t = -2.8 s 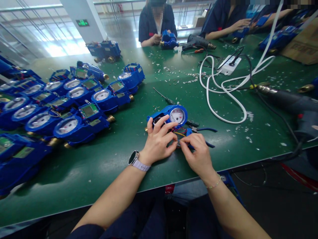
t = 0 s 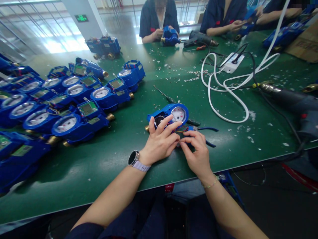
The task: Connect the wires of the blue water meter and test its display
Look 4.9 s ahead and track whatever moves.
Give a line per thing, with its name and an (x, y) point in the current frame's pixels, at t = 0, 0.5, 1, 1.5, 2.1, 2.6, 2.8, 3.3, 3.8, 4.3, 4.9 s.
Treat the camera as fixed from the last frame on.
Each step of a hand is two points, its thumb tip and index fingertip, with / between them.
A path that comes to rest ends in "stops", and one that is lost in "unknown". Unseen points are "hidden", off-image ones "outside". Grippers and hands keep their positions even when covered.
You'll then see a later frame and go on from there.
left hand: (178, 140)/(177, 140) (176, 139)/(177, 140) (177, 140)/(177, 140) (176, 139)/(178, 140) (176, 140)/(176, 144) (177, 139)/(177, 141) (177, 140)/(176, 142) (176, 139)/(177, 141) (177, 140)/(177, 140) (180, 142)/(181, 140) (182, 144)/(182, 145)
right hand: (183, 141)/(180, 143) (183, 141)/(181, 143) (183, 141)/(181, 143) (182, 141)/(181, 142) (180, 141)/(179, 143) (181, 141)/(180, 144) (181, 141)/(180, 144) (182, 141)/(180, 143) (185, 142)/(181, 142) (196, 140)/(191, 140) (187, 144)/(184, 143)

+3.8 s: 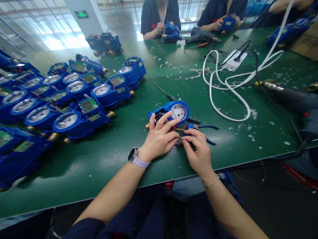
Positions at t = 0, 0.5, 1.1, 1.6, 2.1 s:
left hand: (178, 137)/(178, 138) (180, 139)/(181, 138) (183, 142)/(182, 142) stops
right hand: (185, 140)/(182, 140) (196, 137)/(192, 137) (188, 141)/(185, 140) (188, 142)/(185, 145) (187, 142)/(185, 146)

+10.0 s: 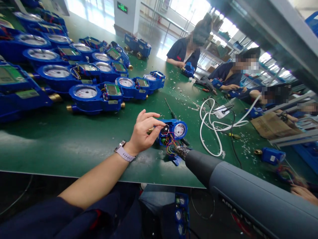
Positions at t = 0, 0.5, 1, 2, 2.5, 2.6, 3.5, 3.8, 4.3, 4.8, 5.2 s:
dark gray heat gun: hidden hidden (296, 182) (260, 163) (243, 153) stops
left hand: (160, 126)/(164, 127) (162, 129)/(166, 131) (171, 148)/(174, 147) (172, 149)/(173, 150) (170, 153)/(169, 152) (171, 152)/(169, 152) (170, 149)/(168, 151) (170, 150)/(168, 151) (169, 149)/(167, 150) (170, 152)/(169, 153) (171, 153)/(169, 154)

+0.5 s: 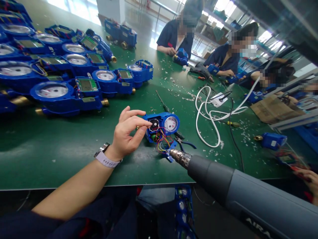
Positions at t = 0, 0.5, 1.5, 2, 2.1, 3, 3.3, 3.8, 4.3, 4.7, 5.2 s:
dark gray heat gun: hidden (299, 170) (259, 152) (240, 144) stops
left hand: (145, 126)/(150, 127) (159, 145)/(163, 144) (161, 146)/(162, 147) (161, 150)/(160, 149) (161, 150)/(160, 149) (160, 146)/(158, 148) (160, 147)/(158, 148) (159, 146)/(157, 147) (160, 149)/(159, 151) (161, 150)/(160, 152) (164, 151)/(161, 154)

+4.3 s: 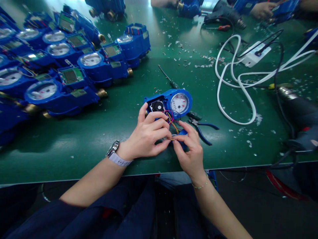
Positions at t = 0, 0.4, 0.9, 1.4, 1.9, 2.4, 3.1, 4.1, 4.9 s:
small blue meter module with colored wires: (181, 139) (181, 138) (181, 140) (180, 141) (184, 135) (182, 137) (182, 137) (183, 131) (184, 131)
left hand: (169, 137)/(168, 139) (169, 138)/(169, 140) (173, 139)/(171, 142) (168, 130)/(168, 133) (168, 135)/(176, 132) (171, 135)/(176, 128) (169, 136)/(177, 128) (170, 137)/(170, 138) (170, 135)/(172, 137)
right hand: (176, 139)/(171, 140) (175, 139)/(172, 145) (175, 141)/(171, 140) (175, 141)/(171, 142) (181, 139)/(178, 139) (176, 139)/(174, 140) (176, 138)/(174, 139) (177, 139)/(174, 140) (180, 140)/(177, 141)

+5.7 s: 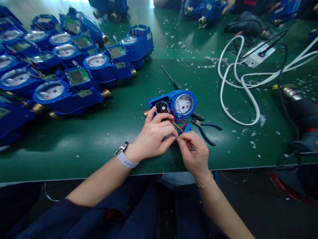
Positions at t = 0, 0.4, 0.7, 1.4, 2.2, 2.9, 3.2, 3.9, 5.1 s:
right hand: (180, 138)/(178, 143) (181, 139)/(180, 143) (180, 139)/(180, 143) (184, 139)/(184, 137) (179, 136)/(179, 140) (186, 139)/(185, 134) (183, 138)/(182, 129) (181, 135)/(180, 139) (181, 139)/(179, 140)

